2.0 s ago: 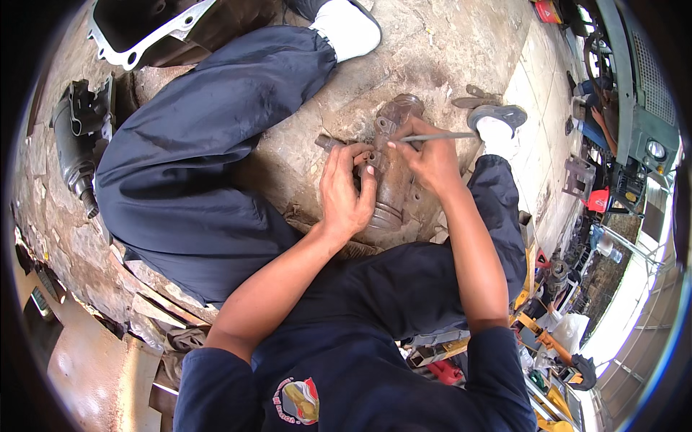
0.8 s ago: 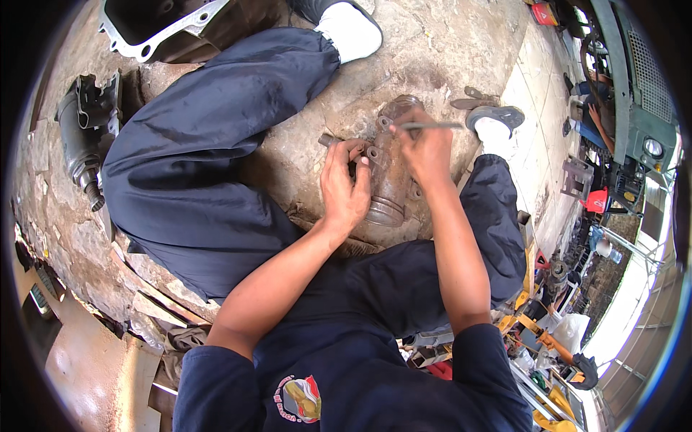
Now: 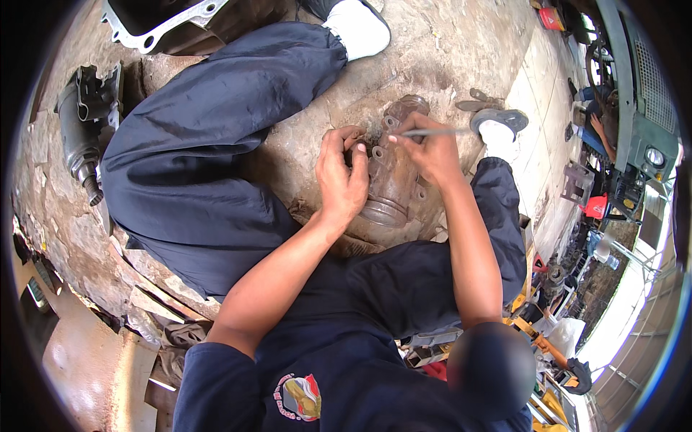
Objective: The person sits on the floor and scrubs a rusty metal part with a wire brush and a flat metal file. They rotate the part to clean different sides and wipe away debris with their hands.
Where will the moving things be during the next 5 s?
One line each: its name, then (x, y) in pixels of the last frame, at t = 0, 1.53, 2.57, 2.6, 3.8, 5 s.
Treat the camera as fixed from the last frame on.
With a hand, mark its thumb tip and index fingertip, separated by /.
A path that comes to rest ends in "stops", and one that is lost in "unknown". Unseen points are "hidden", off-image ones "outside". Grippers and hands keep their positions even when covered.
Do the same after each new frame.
thin flat metal file: (431, 133) (449, 199) (431, 172) stops
wooden-handled wire brush: (477, 106) (477, 106) (477, 106) (477, 106) (484, 106) (413, 170)
left hand: (359, 145)/(357, 130) (349, 135)/(345, 120) (341, 147)/(340, 136) (343, 148)/(342, 137) (346, 134)/(344, 125) (375, 179)/(376, 146)
right hand: (391, 133)/(401, 131) (441, 181)/(427, 184) (403, 183)/(409, 168) (399, 183)/(409, 165) (471, 95)/(469, 102) (432, 191)/(424, 156)

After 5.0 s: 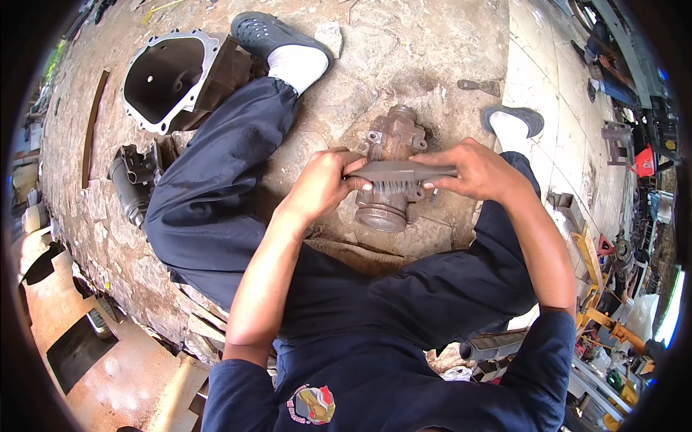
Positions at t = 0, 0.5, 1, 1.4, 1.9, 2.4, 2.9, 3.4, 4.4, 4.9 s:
wooden-handled wire brush: (400, 172) (411, 118) (408, 101) (410, 128) (403, 139) (384, 137) (374, 146) (367, 163) (375, 140) (369, 143)
left hand: (371, 190)/(367, 161) (381, 131)/(377, 107) (380, 111)/(365, 92) (377, 140)/(375, 116) (360, 154)/(362, 128) (349, 137)/(356, 115) (342, 148)/(341, 123) (332, 168)/(332, 141) (342, 145)/(347, 115) (338, 144)/(340, 120)
right hand: (429, 188)/(415, 157) (436, 136)/(428, 108) (425, 117)/(424, 97) (432, 143)/(427, 123) (422, 150)/(417, 127) (404, 159)/(397, 126) (400, 170)/(389, 137) (396, 187)/(385, 152) (400, 170)/(394, 134) (397, 171)/(391, 137)

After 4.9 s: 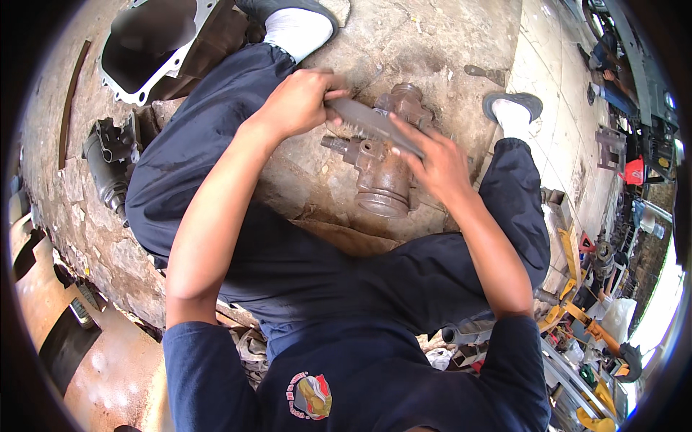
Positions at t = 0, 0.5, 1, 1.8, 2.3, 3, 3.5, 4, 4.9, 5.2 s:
rusty cylindrical metal housing: (390, 154) (390, 154) (390, 154) (390, 154) (390, 154) (390, 154) (390, 154) (391, 152) (417, 159) (417, 159)
wooden-handled wire brush: (373, 123) (363, 130) (370, 136) (390, 134) (391, 120) (397, 83) (469, 114) (425, 95) (454, 139) (454, 139)
left hand: (337, 120)/(341, 94) (324, 133)/(325, 101) (331, 143)/(332, 111) (352, 132)/(352, 106) (354, 120)/(355, 91) (362, 81)/(366, 57) (363, 110)/(346, 100) (328, 142)/(322, 142) (371, 189)/(364, 175) (366, 176)/(365, 167)
right hand: (398, 155)/(394, 118) (392, 156)/(384, 119) (403, 164)/(391, 126) (416, 162)/(409, 123) (418, 150)/(409, 115) (415, 106)/(414, 79) (472, 142)/(481, 119) (443, 110)/(439, 84) (378, 205)/(387, 166) (425, 205)/(420, 183)

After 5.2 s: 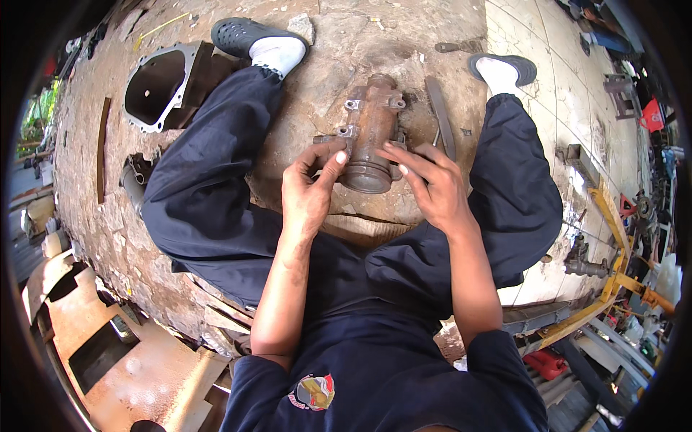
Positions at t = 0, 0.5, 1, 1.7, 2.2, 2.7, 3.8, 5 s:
rusty cylindrical metal housing: (373, 134) (366, 134) (364, 133) (361, 134) (363, 136) (362, 123) (375, 131) (371, 133)
left hand: (341, 155)/(343, 150) (340, 168)/(370, 172) (345, 170)/(374, 173) (343, 171)/(371, 172) (343, 172)/(372, 174) (366, 179)/(360, 159) (349, 178)/(351, 165) (346, 172)/(335, 178)
right hand: (402, 169)/(388, 147) (390, 184)/(359, 170) (385, 182)/(358, 169) (393, 182)/(371, 170) (402, 191)/(371, 181) (384, 175)/(373, 168) (408, 154)/(398, 149) (386, 152)/(394, 141)

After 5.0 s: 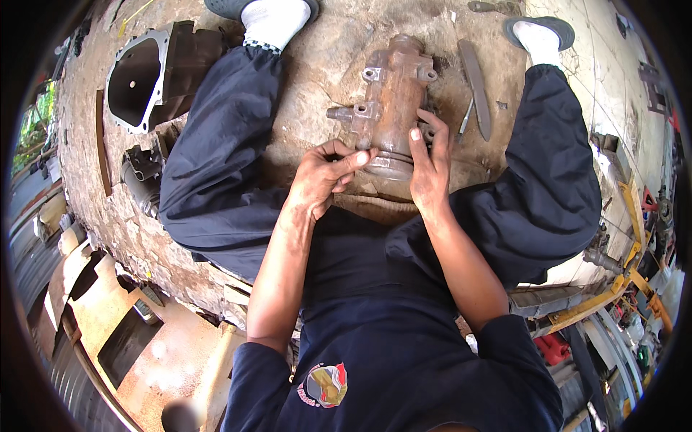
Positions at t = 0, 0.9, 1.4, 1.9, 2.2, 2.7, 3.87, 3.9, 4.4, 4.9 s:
left hand: (366, 155)/(353, 160) (355, 157)/(344, 165) (371, 157)/(348, 154) (375, 155)/(348, 149) (355, 158)/(334, 156) (355, 162)/(342, 163) (368, 139)/(337, 148) (370, 142)/(340, 153) (366, 124)/(344, 134) (361, 131)/(329, 136)

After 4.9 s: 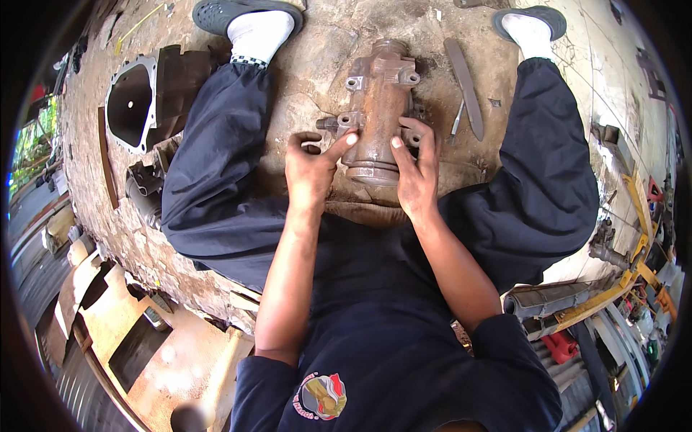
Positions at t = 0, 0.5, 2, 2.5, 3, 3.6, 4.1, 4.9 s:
left hand: (350, 138)/(321, 143) (350, 131)/(353, 135) (349, 112)/(350, 123) (367, 120)/(358, 125) (354, 134)/(355, 135) (360, 123)/(354, 126) (363, 122)/(362, 131) (367, 121)/(357, 126)

